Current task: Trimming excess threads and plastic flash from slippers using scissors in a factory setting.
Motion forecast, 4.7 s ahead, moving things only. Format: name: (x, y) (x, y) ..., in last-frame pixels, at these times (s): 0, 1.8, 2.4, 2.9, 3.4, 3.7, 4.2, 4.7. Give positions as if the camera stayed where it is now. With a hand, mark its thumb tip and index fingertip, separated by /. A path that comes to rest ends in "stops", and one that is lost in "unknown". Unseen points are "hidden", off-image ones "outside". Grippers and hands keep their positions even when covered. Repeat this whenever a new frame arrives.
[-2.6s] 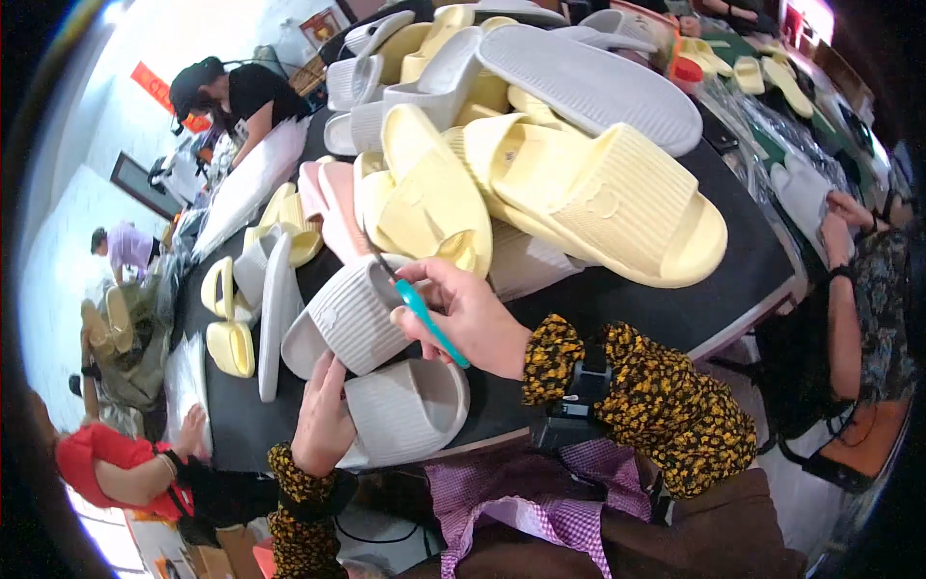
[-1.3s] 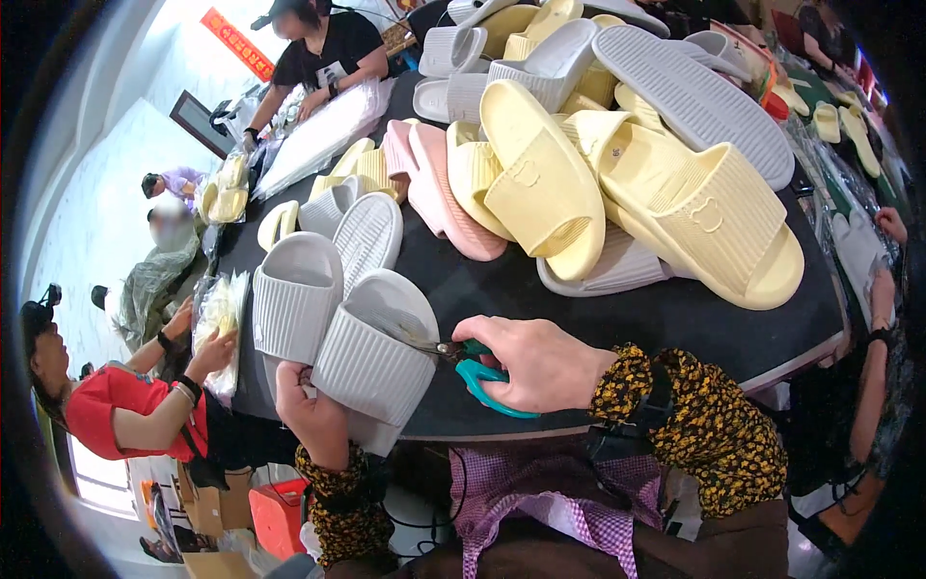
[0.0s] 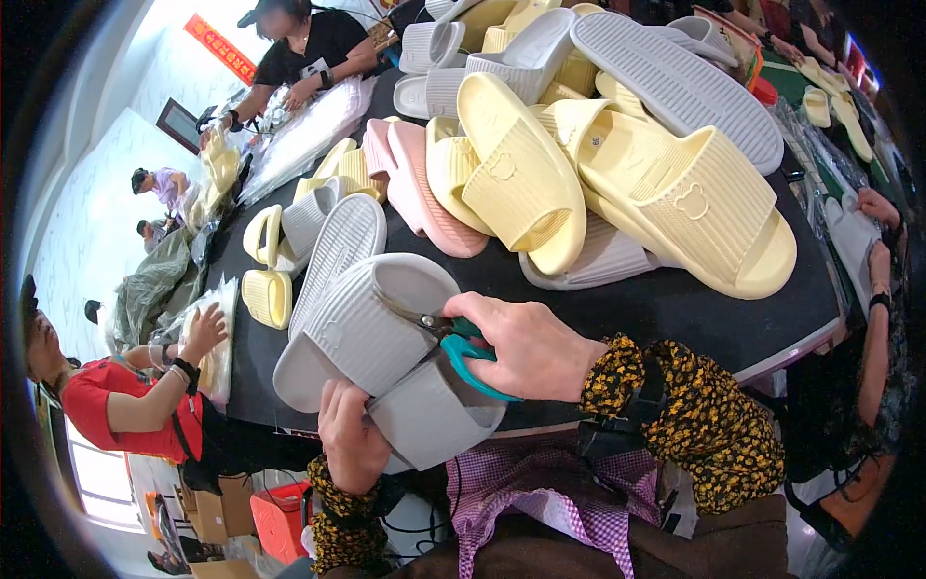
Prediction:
teal-handled scissors: (451, 339) (525, 268) (525, 247) (490, 302) (465, 255) (463, 243) hidden (420, 88)
grey ribbed slipper: (359, 333) (338, 392) (301, 347) (310, 342) (321, 337) stops
grey ribbed slipper: (431, 413) (378, 338) (381, 337) (387, 347) stops
left hand: (372, 408)/(369, 395) (291, 386)/(264, 353) (318, 370)/(288, 349) (341, 367)/(305, 343) (333, 373)/(301, 353) (326, 376)/(300, 358) (315, 374)/(297, 357) (333, 408)/(320, 388)
right hand: (464, 352)/(457, 312) (486, 300)/(490, 246) (508, 273)/(513, 231) (476, 330)/(480, 291) (446, 273)/(458, 237) (440, 256)/(445, 239) unknown

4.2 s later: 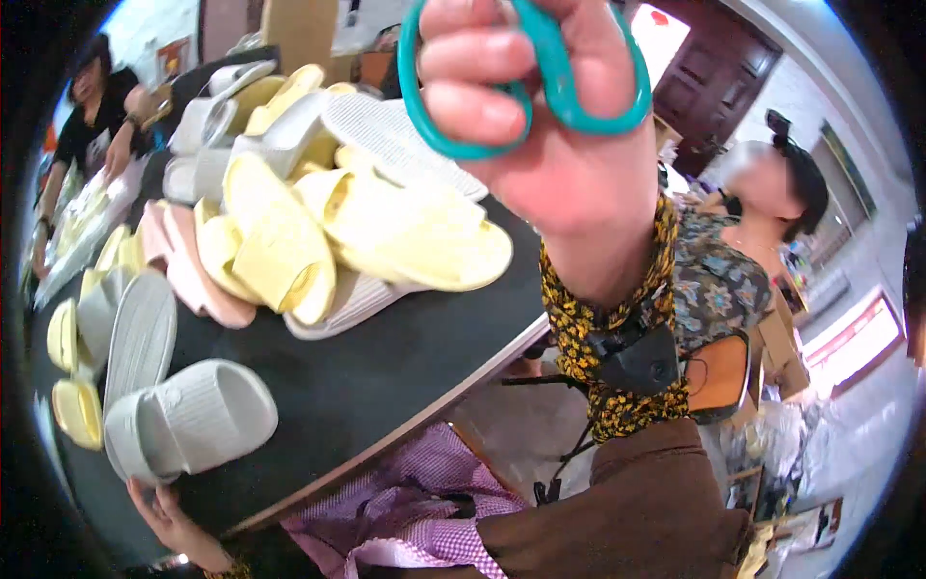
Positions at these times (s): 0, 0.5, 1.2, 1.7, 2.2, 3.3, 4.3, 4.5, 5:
teal-handled scissors: (521, 51) (243, 168) (198, 313) (190, 315) (173, 335) (190, 333) (189, 328) (199, 325) (248, 245)
left hand: (153, 482)/(130, 469) (186, 503)/(166, 485) (336, 429)/(314, 403) (332, 432)/(314, 415) (333, 438)/(310, 411) (357, 414)/(325, 379) (350, 429)/(320, 397) (358, 421)/(327, 388) (357, 423)/(348, 392)
right hand: outside (257, 119)/(227, 143) (188, 303)/(186, 311) (176, 322)/(179, 308) (177, 353)/(173, 309) (206, 349)/(205, 318) (203, 352)/(203, 318) (206, 338)/(206, 301) (256, 202)/(215, 222)

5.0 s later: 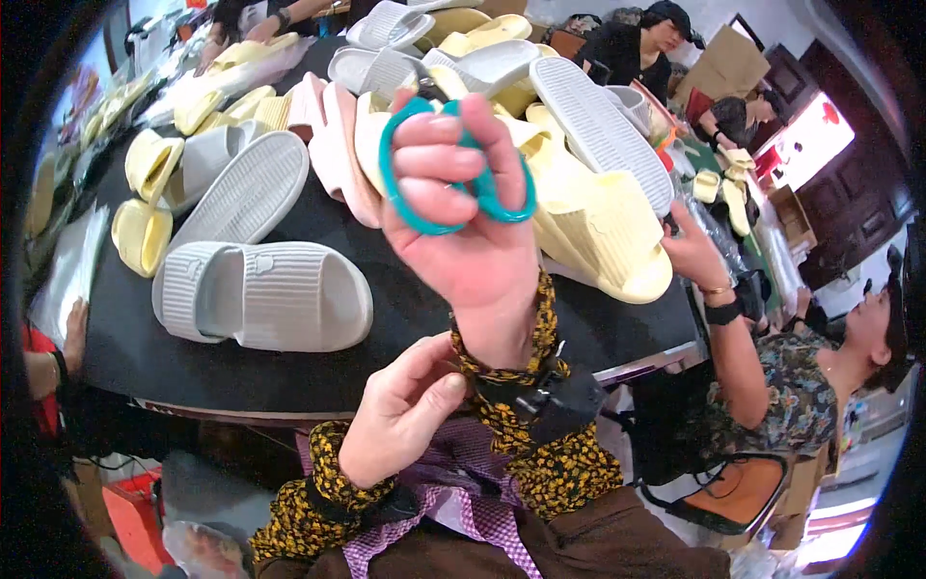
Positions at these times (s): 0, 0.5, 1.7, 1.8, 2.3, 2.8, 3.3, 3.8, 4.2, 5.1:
teal-handled scissors: (449, 138) (454, 129) (457, 134) (453, 135) (452, 137) (442, 146) (447, 145) (448, 153) (415, 159) (297, 229)
left hand: (456, 377)/(458, 341) (466, 372)/(458, 360) (466, 422)/(461, 409) (458, 404)/(453, 391) (455, 386)/(458, 372) (451, 342)/(453, 333) (465, 330)/(456, 322) (466, 344)/(456, 341) (376, 292)/(383, 299) unknown
right hand: (479, 98)/(421, 95) (500, 92)/(433, 81) (475, 100)/(445, 100) (471, 102)/(440, 100) (474, 107)/(434, 104) (465, 118)/(428, 116) (467, 113)/(427, 113) (467, 121)/(432, 121) (417, 129)/(393, 134) (302, 252)/(304, 200)

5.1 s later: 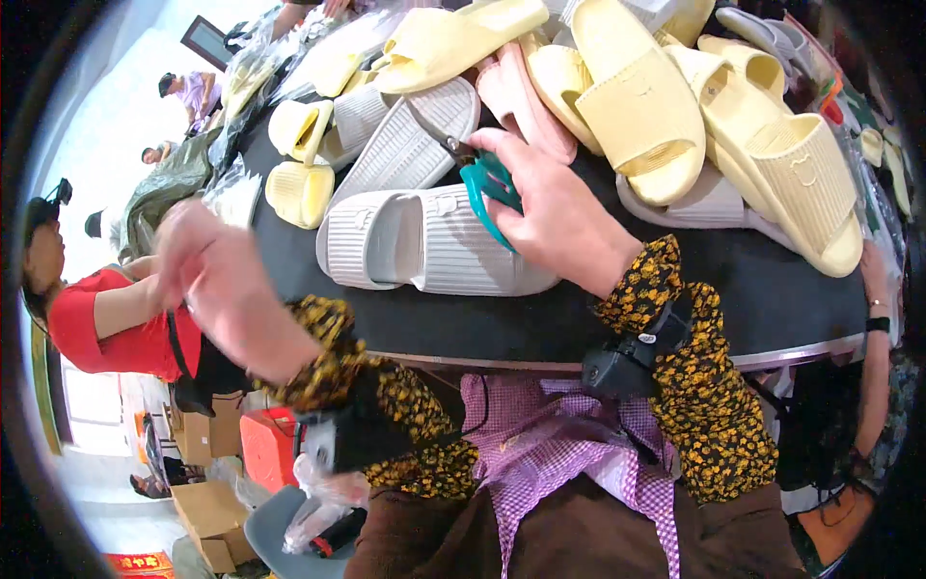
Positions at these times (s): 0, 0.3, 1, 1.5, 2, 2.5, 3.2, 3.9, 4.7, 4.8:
teal-handled scissors: (480, 174) (497, 173) (508, 173) (533, 189) stops
left hand: (169, 236)/(170, 252) (354, 98)/(369, 104) (306, 48)/(303, 66) (167, 101)/(162, 128) (251, 80)/(245, 113) (253, 81)/(248, 102) (276, 56)/(299, 56) (289, 345)/(306, 337) (358, 411)/(365, 411) (363, 416)/(371, 417)
right hand: (488, 197)/(485, 143) (510, 192)/(512, 142) (522, 188)/(530, 171) (434, 319)/(405, 259) (426, 309)/(424, 258) (434, 291)/(435, 274) (440, 293)/(447, 279) (608, 408)/(592, 385) (634, 502)/(614, 486) (629, 510)/(609, 493)

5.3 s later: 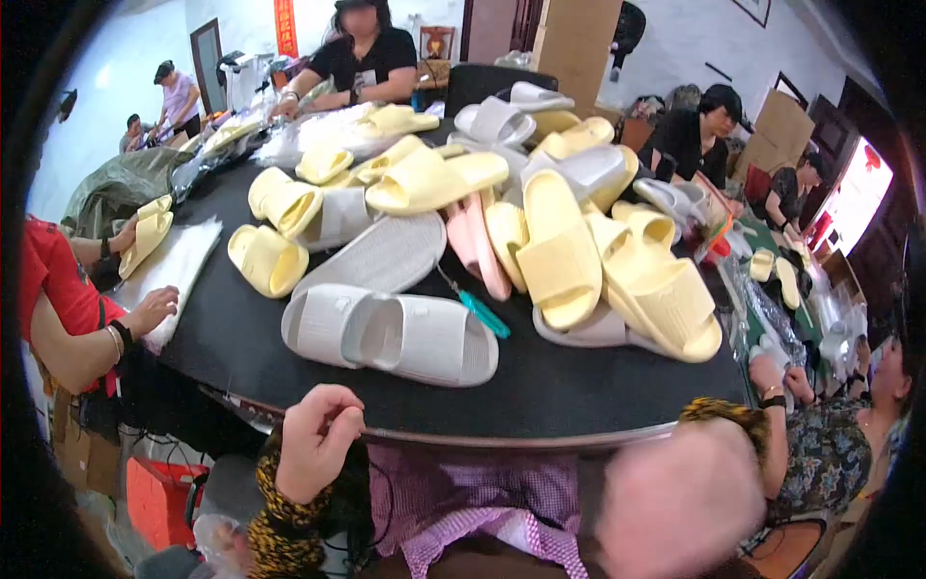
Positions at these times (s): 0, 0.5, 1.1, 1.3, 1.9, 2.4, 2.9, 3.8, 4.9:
teal-handled scissors: (475, 307) (479, 310) (540, 298) (573, 322) (525, 390) (516, 372) (512, 385) (626, 338) (602, 313)
yellow ribbed slipper: (434, 179) (434, 179) (463, 172) (518, 193) (537, 256) (537, 256) (537, 256) (537, 256) (546, 261)
yellow ribbed slipper: (391, 156) (391, 156) (415, 152) (448, 227) (454, 258) (450, 261) stops
left hand: (352, 405)/(353, 403) (381, 173)/(389, 161) (417, 166)/(409, 167) (491, 193)/(484, 192) (438, 311)/(444, 308) (438, 326)/(447, 322) (421, 342)/(430, 335) (264, 450)/(264, 450) (400, 363)/(403, 351)
right hand: (593, 508)/(570, 495) (496, 325)/(491, 305) (540, 334)/(526, 280) (575, 366)/(556, 301) (547, 422)/(496, 378) (522, 397)/(495, 355) (506, 402)/(496, 368) (602, 342)/(611, 308) (578, 314)/(594, 293)

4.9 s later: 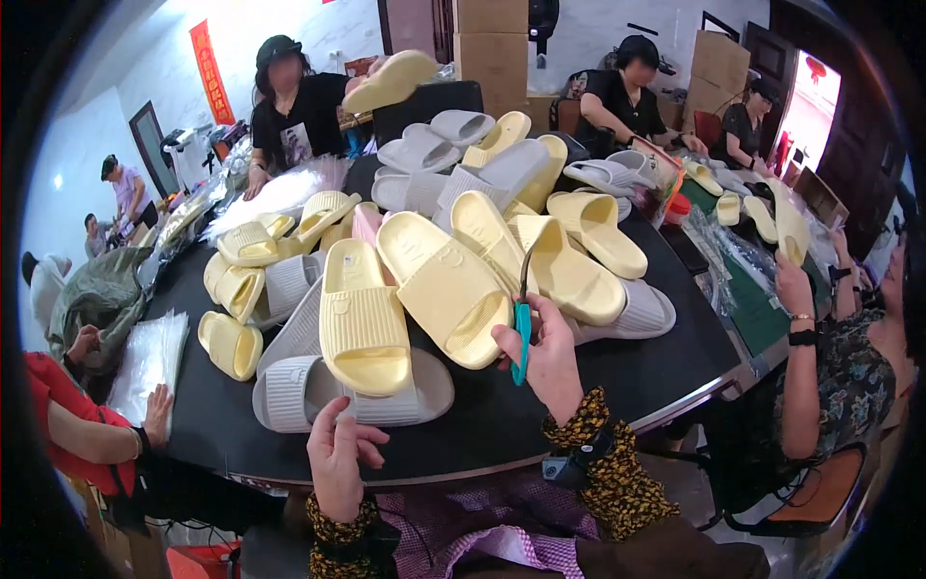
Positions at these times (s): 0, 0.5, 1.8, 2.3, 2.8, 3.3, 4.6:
teal-handled scissors: (522, 318) (525, 326) (562, 337) (603, 346) (540, 377) (518, 385) (485, 384)
yellow ribbed slipper: (446, 287) (446, 295) (470, 326) (449, 380) (428, 435) (421, 432) (381, 433)
yellow ribbed slipper: (363, 316) (357, 314) (332, 327) (303, 398) (304, 429) (301, 420) (281, 428)
left hand: (343, 413)/(348, 400) (350, 388)/(372, 390) (307, 397)/(320, 391) (223, 407)/(229, 377) (238, 408)/(253, 389) (254, 398)/(270, 384) (232, 427)/(252, 409)
right hand: (495, 328)/(515, 299) (503, 340)/(514, 310) (541, 358)/(550, 311) (588, 371)/(580, 328) (531, 406)/(519, 369) (508, 412)/(496, 376) (471, 407)/(463, 375)

